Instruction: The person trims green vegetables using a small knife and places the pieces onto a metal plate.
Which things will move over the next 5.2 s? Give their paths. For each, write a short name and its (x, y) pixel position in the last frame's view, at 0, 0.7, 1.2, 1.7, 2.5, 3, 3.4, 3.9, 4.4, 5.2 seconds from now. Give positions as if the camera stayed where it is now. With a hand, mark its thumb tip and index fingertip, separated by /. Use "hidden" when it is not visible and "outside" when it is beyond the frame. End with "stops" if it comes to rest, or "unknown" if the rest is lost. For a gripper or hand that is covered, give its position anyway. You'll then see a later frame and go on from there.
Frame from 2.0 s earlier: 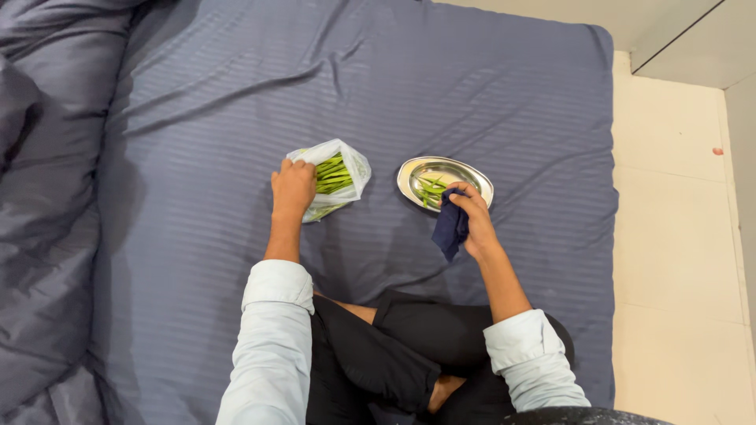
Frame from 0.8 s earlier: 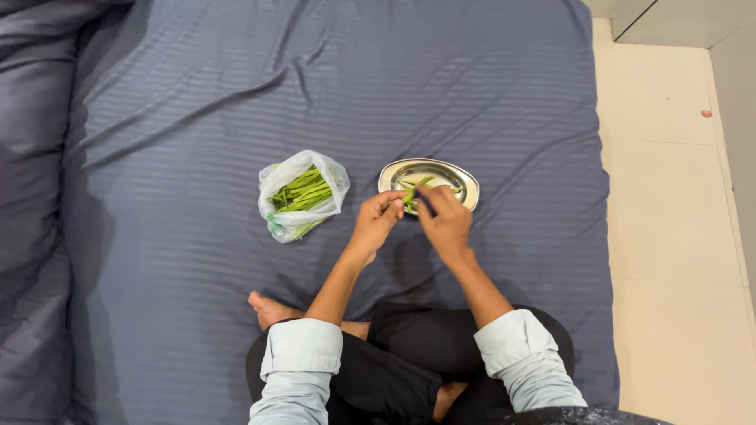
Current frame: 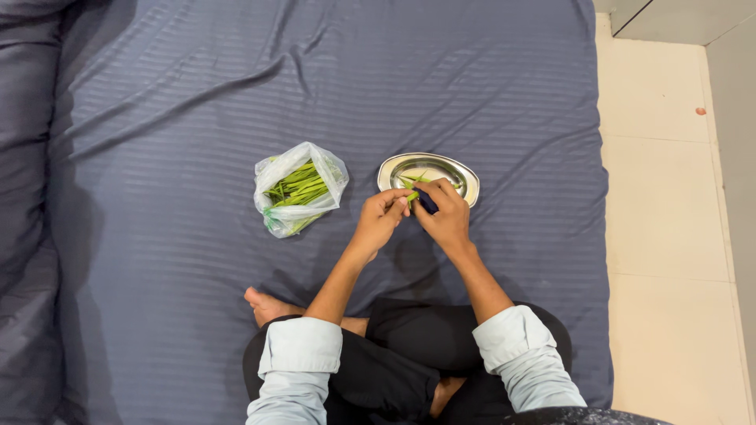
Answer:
dark blue cloth: (426, 201) (419, 189) (403, 192) (418, 200) (442, 186) (430, 196) (425, 203) (438, 197) (408, 203) (426, 202)
left hand: (405, 200)/(414, 194) (393, 196)/(400, 194) (395, 194)/(403, 188) (395, 195)/(402, 188) (399, 204)/(406, 195) (400, 203)/(409, 193) (400, 200)/(410, 192) (397, 207)/(405, 194) (391, 197)/(397, 194) (396, 196)/(401, 202)
right hand: (415, 199)/(416, 182) (423, 191)/(419, 178) (406, 200)/(405, 187) (411, 192)/(412, 182) (432, 186)/(438, 165) (424, 190)/(419, 179) (413, 197)/(413, 185) (430, 190)/(428, 181) (405, 202)/(404, 190) (420, 190)/(421, 178)

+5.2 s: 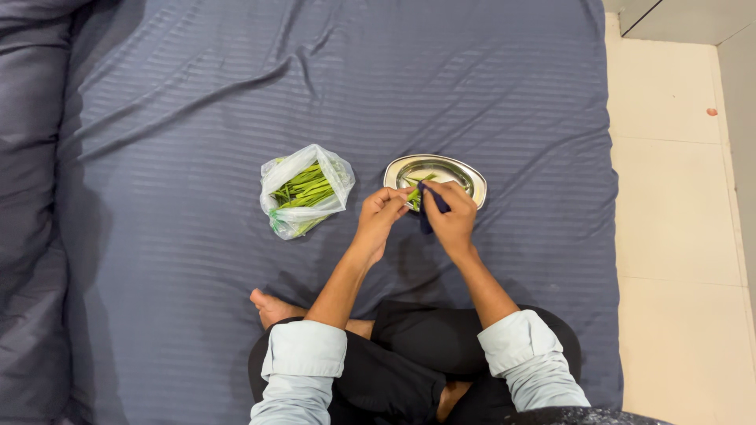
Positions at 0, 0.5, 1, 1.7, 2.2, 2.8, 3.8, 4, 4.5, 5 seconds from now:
dark blue cloth: (432, 202) (434, 203) (436, 198) (414, 200) (426, 202) (445, 195) (412, 200) (418, 198) (434, 201) (439, 197)
green bean pod: (413, 194) (412, 196) (414, 196) (402, 214) (410, 199) (418, 193) (406, 198) (407, 195) stops
right hand: (426, 189)/(427, 178) (424, 194)/(423, 182) (426, 192)/(428, 181) (417, 206)/(413, 194) (418, 198)/(421, 186) (436, 188)/(439, 180) (415, 204)/(410, 190) (417, 196)/(416, 183) (425, 197)/(425, 183) (434, 192)/(433, 178)

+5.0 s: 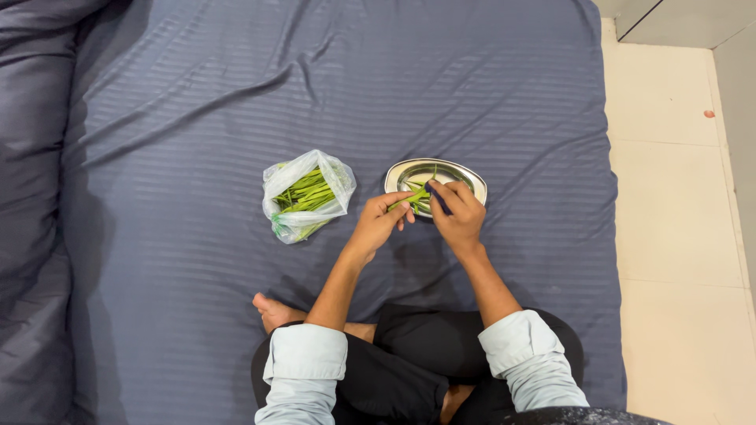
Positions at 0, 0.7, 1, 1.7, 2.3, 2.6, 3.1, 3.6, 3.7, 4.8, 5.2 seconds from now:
dark blue cloth: (438, 198) (438, 200) (441, 197) (410, 200) (425, 201) (426, 201) (438, 198) (436, 195) (425, 200) (450, 193) (459, 193)
green bean pod: (412, 198) (418, 198) (422, 198) (402, 195) (408, 195) (409, 196) (421, 200) (418, 192) (416, 196) (415, 199) (421, 183)
left hand: (407, 204)/(417, 195) (406, 204)/(415, 196) (411, 211)/(415, 194) (396, 193)/(402, 193) (399, 193)/(406, 196) (400, 193)/(407, 197) (409, 200)/(415, 203) (408, 201)/(414, 195) (409, 201)/(415, 194) (412, 204)/(415, 193) (398, 192)/(401, 190)
right hand: (433, 193)/(432, 180) (431, 194)/(432, 183) (436, 192)/(437, 182) (413, 203)/(409, 190) (420, 194)/(418, 182) (421, 195)/(419, 182) (431, 193)/(434, 181) (432, 190)/(432, 176) (424, 199)/(422, 184) (442, 187)/(445, 177) (456, 179)/(460, 165)

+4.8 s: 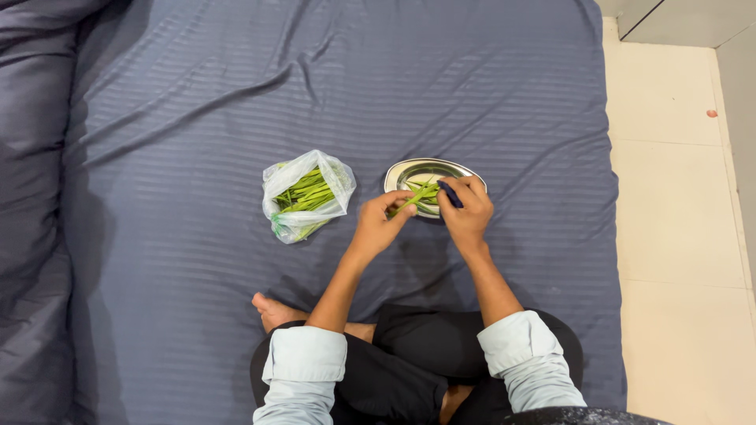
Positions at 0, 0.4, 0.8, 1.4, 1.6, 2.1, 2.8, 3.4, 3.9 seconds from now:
dark blue cloth: (450, 194) (459, 193) (431, 196) (414, 196) (421, 201) (414, 198) (423, 197) (419, 202) (424, 207)
green bean pod: (415, 199) (421, 183) (422, 185) (426, 177) (423, 180) (425, 180) (423, 179) (431, 177) (421, 178)
left hand: (412, 204)/(415, 193) (398, 192)/(401, 189) (401, 194)/(411, 202) (400, 191)/(413, 192) (402, 191)/(416, 193) (400, 190)/(414, 191) (402, 190)/(415, 193) (407, 195)/(418, 193) (412, 202)/(418, 196)
right hand: (442, 187)/(445, 177) (456, 180)/(461, 166) (427, 195)/(424, 179) (415, 207)/(408, 194) (419, 200)/(416, 185) (413, 211)/(404, 198) (421, 200)/(414, 187) (422, 206)/(419, 187) (426, 209)/(419, 189)

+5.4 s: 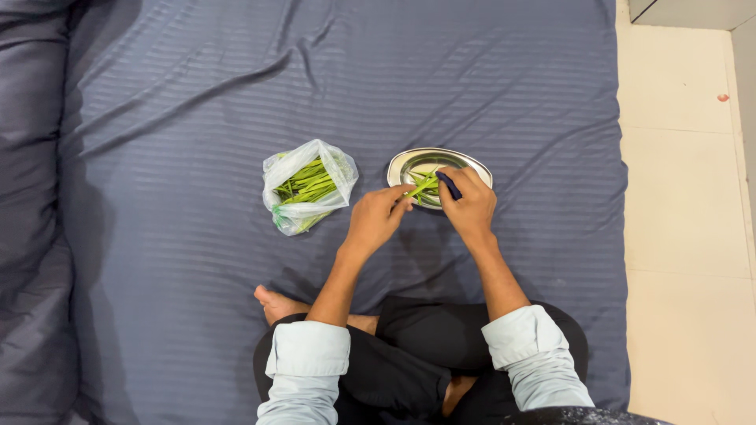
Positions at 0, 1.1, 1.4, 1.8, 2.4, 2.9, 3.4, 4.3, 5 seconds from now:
dark blue cloth: (449, 185) (430, 197) (444, 203) (444, 206) (429, 192) (417, 193) (415, 193) (429, 195) (443, 190)
green bean pod: (421, 188) (414, 192) (437, 179) (438, 179) (419, 182) (423, 182) (430, 176) (417, 204) (415, 203)
right hand: (442, 179)/(442, 168) (423, 193)/(424, 180) (448, 172)/(449, 165) (450, 171)/(447, 167) (427, 187)/(422, 171) (422, 195)/(414, 179) (421, 197)/(413, 183) (424, 194)/(424, 181) (439, 183)/(439, 169)

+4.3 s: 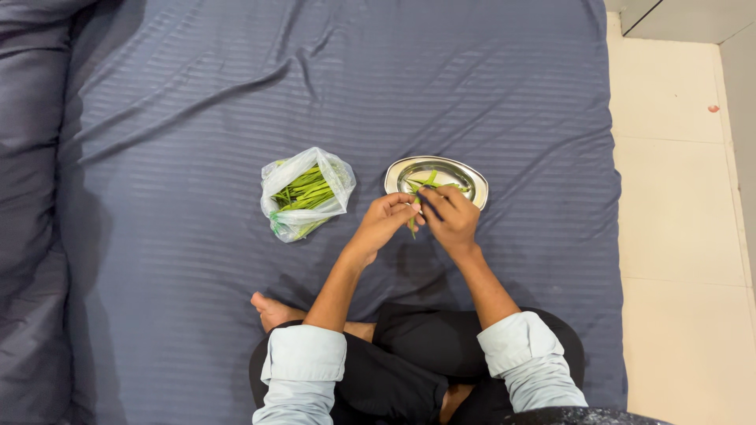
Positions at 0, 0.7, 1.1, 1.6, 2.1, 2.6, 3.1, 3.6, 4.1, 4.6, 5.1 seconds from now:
dark blue cloth: (428, 202) (442, 196) (443, 198) (451, 191) (428, 199) (410, 204) (411, 203) (428, 204) (416, 204) (429, 205) (432, 201)
green bean pod: (416, 210) (414, 209) (413, 207) (425, 187) (419, 181) (414, 184) (415, 176) (418, 191) (416, 184) (420, 202) (417, 202)
left hand: (414, 207)/(421, 204) (411, 207)/(421, 198) (409, 207)/(420, 197) (405, 203)/(408, 191) (401, 198)/(410, 206) (400, 197)/(412, 199) (398, 195)/(410, 196) (404, 200)/(414, 200) (402, 200)/(414, 195) (411, 208)/(422, 205) (410, 213)/(419, 200)
right hand: (423, 200)/(423, 188) (437, 190)/(437, 176) (435, 189)/(436, 178) (445, 185)/(446, 175) (425, 194)/(421, 178) (415, 210)/(408, 194) (414, 212)/(408, 199) (424, 198)/(421, 184) (418, 205)/(413, 191) (424, 202)/(423, 189) (427, 197)/(425, 183)

